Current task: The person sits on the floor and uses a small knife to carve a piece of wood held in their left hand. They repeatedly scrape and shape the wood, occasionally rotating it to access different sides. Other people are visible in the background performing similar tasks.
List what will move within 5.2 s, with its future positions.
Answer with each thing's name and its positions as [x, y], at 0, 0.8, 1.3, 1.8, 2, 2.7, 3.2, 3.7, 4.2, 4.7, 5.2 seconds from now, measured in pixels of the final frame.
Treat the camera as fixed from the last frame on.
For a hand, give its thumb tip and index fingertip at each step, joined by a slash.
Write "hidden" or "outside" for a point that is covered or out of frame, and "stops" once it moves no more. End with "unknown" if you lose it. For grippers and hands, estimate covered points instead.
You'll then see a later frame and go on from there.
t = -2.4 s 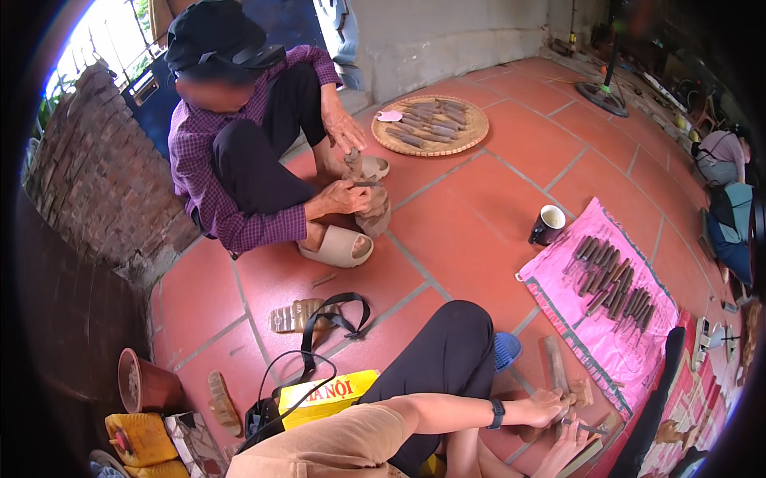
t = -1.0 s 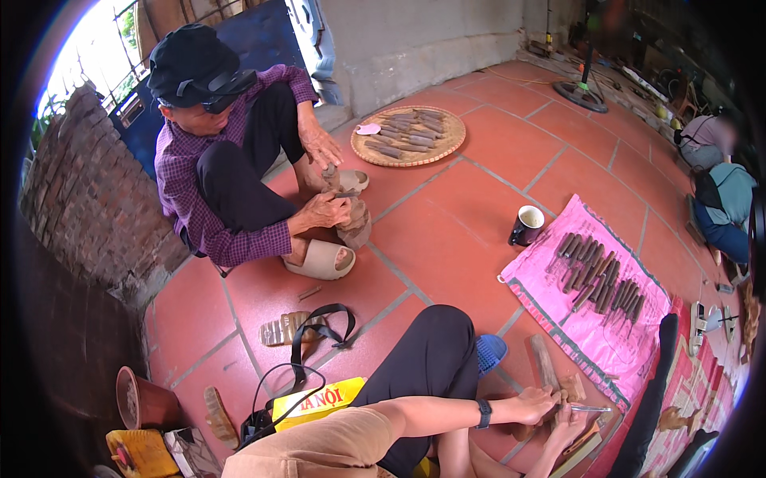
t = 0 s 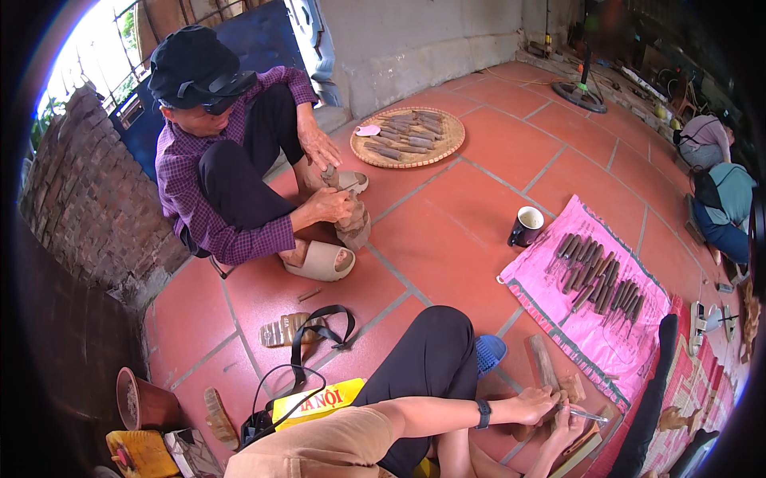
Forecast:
slim metal carving knife: [586, 415] [581, 418] [582, 419] [583, 417] [587, 418] [587, 419] [570, 409] [570, 403] [574, 408] [573, 403] [596, 416]
left hand: [533, 420]/[552, 396] [534, 421]/[553, 396] [528, 431]/[555, 391] [536, 419]/[543, 404] [537, 421]/[545, 405] [532, 425]/[536, 410] [528, 430]/[544, 382] [523, 424]/[539, 378] [542, 373]/[535, 372] [528, 421]/[547, 385] [531, 418]/[536, 385]
right hand: [566, 408]/[569, 406] [557, 409]/[561, 410] [557, 411]/[561, 413] [563, 410]/[565, 412] [568, 408]/[570, 412] [560, 409]/[562, 412] [550, 405]/[553, 406] [550, 399]/[553, 400] [558, 402]/[560, 404] [553, 398]/[558, 398] [580, 404]/[577, 404]

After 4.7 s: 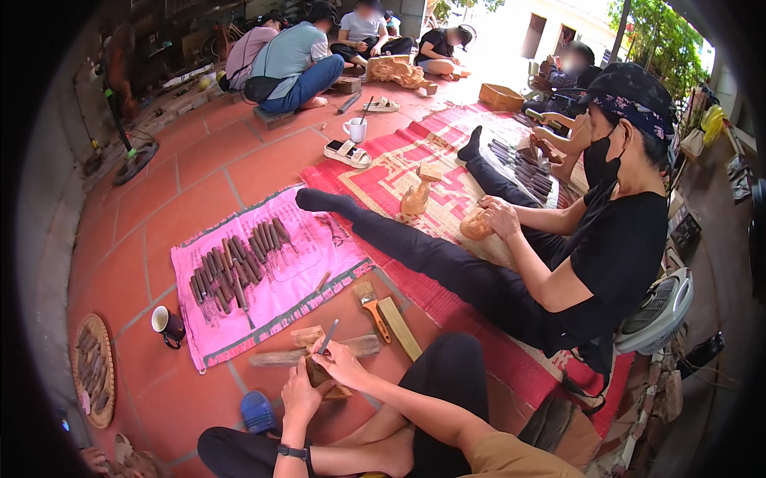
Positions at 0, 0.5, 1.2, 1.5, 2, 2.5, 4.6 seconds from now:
slim metal carving knife: [328, 336] [346, 315] [395, 270] [323, 324] [312, 345] [310, 344] [310, 340]
right hand: [315, 356]/[317, 352] [324, 335]/[324, 337] [383, 296]/[380, 297] [308, 348]/[307, 351] [308, 366]/[309, 358] [308, 363]/[310, 358] [307, 360]/[308, 354]

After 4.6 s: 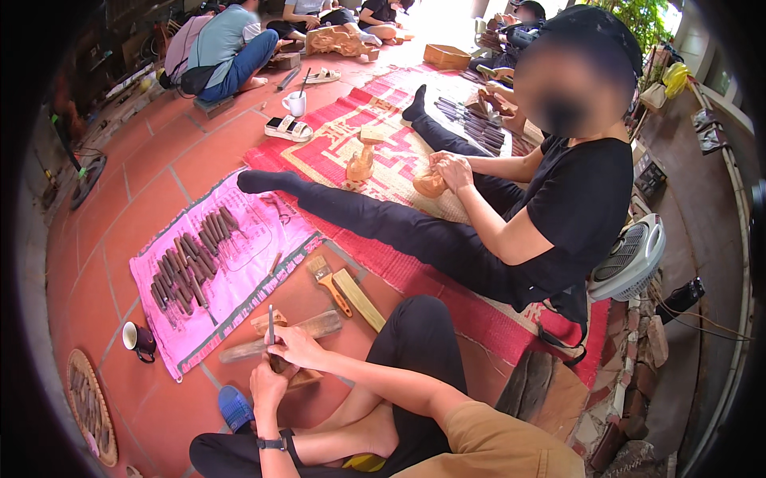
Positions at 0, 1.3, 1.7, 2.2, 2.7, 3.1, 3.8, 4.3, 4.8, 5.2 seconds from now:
slim metal carving knife: [270, 326] [269, 333] [274, 322] [273, 321] [268, 334] [267, 335] [303, 336] [311, 315] [323, 307] [299, 307]
left hand: [298, 368]/[272, 357] [300, 368]/[255, 350] [299, 368]/[257, 347] [301, 367]/[275, 360] [301, 368]/[275, 361] [301, 368]/[274, 360] [297, 357]/[271, 351] [298, 355]/[272, 353] [301, 366]/[268, 357] [307, 378]/[272, 365]
right hand: [272, 348]/[271, 341] [272, 347]/[272, 341] [273, 346]/[273, 340] [272, 341]/[272, 335] [272, 351]/[272, 345] [273, 350]/[272, 344] [296, 344]/[292, 338] [297, 328]/[300, 328] [306, 322]/[302, 322] [292, 331]/[289, 327]

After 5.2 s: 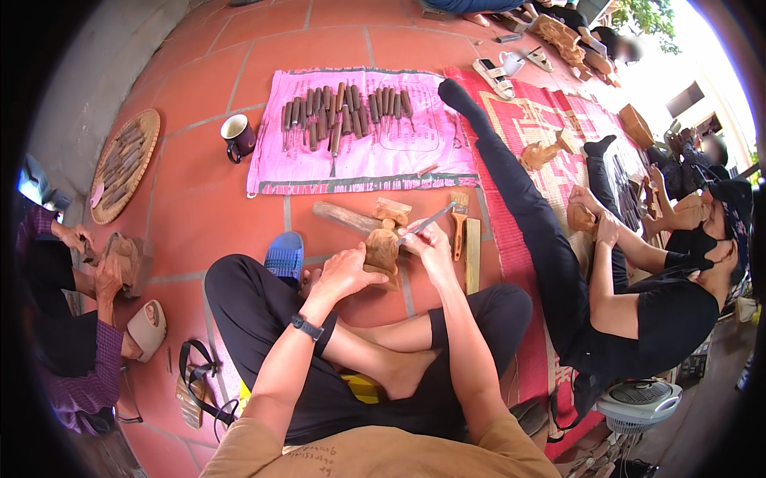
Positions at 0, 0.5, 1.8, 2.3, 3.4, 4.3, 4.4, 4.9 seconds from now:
slim metal carving knife: [431, 220] [399, 214] hidden hidden [423, 213] [423, 210] [423, 209] [397, 221]
left hand: [386, 281]/[358, 247] [381, 283]/[360, 258] [390, 270]/[383, 231] [382, 254]/[380, 231] [395, 261]/[376, 241] [397, 285]/[365, 245] [393, 284]/[360, 247] [394, 290]/[365, 253]
right hand: [407, 234]/[408, 229] [384, 234]/[385, 229] [549, 107]/[543, 112] [418, 214]/[420, 213] [403, 221]/[401, 219] [402, 221]/[404, 218] [399, 220]/[400, 216] [386, 240]/[387, 237]

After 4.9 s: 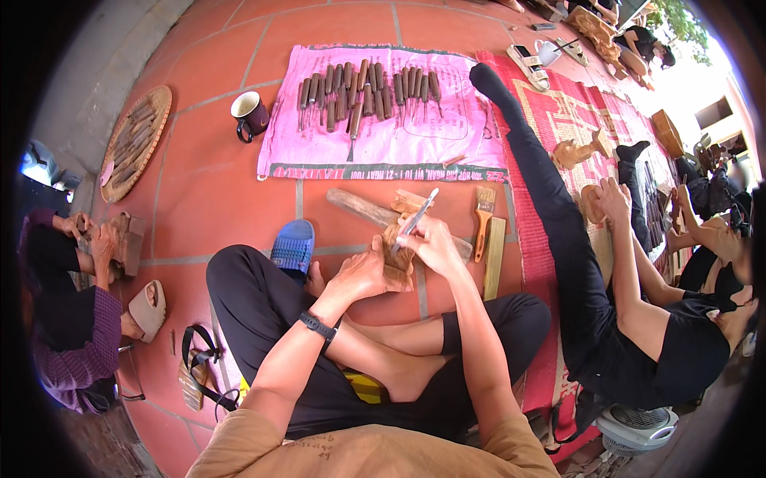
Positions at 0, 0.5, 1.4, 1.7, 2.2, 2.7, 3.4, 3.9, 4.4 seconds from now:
slim metal carving knife: [418, 215] [425, 207] [436, 206] [436, 208] [428, 214] [429, 203] [422, 199] [406, 206] [506, 181]
left hand: [408, 290]/[380, 247] [406, 286]/[375, 241] [406, 287]/[376, 245] [408, 284]/[378, 245] [404, 286]/[373, 233] [406, 286]/[376, 241] [405, 288]/[375, 243] [405, 288]/[371, 239] [399, 263]/[372, 217]
right hand: [404, 235]/[405, 231] [408, 228]/[409, 225] [413, 227]/[414, 223] [415, 229]/[417, 227] [412, 231]/[411, 228] [411, 221]/[411, 217] [407, 216]/[407, 210] [397, 221]/[400, 216] [493, 200]/[495, 200]

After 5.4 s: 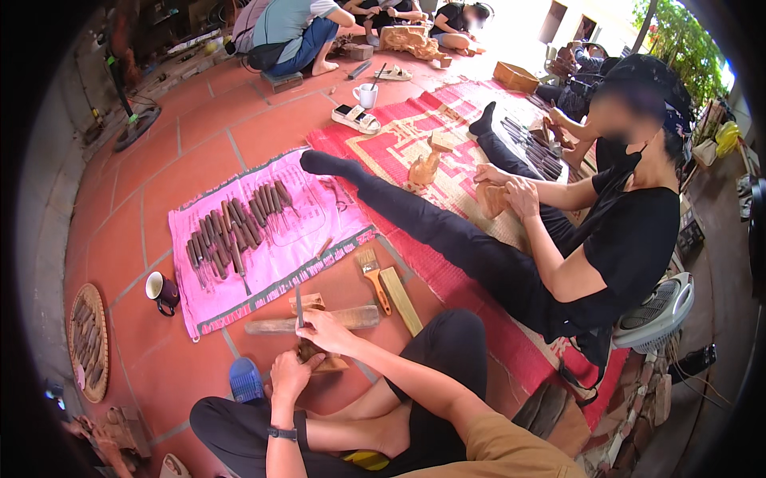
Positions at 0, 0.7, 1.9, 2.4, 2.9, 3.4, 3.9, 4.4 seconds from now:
slim metal carving knife: [299, 311] [297, 305] [330, 268] [297, 303] [298, 312] [307, 307] [318, 302] [331, 299]
left hand: [323, 356]/[303, 353] [322, 354]/[301, 351] [320, 354]/[299, 349] [321, 356]/[300, 352] [323, 355]/[305, 350] [321, 354]/[301, 346] [322, 355]/[303, 352] [337, 372]/[308, 356]
right hand: [299, 330]/[301, 327] [298, 324]/[301, 316] [321, 289]/[315, 286] [301, 326]/[299, 322] [300, 331]/[299, 327] [284, 290]/[277, 283] [306, 331]/[304, 327] [317, 318]/[321, 317]

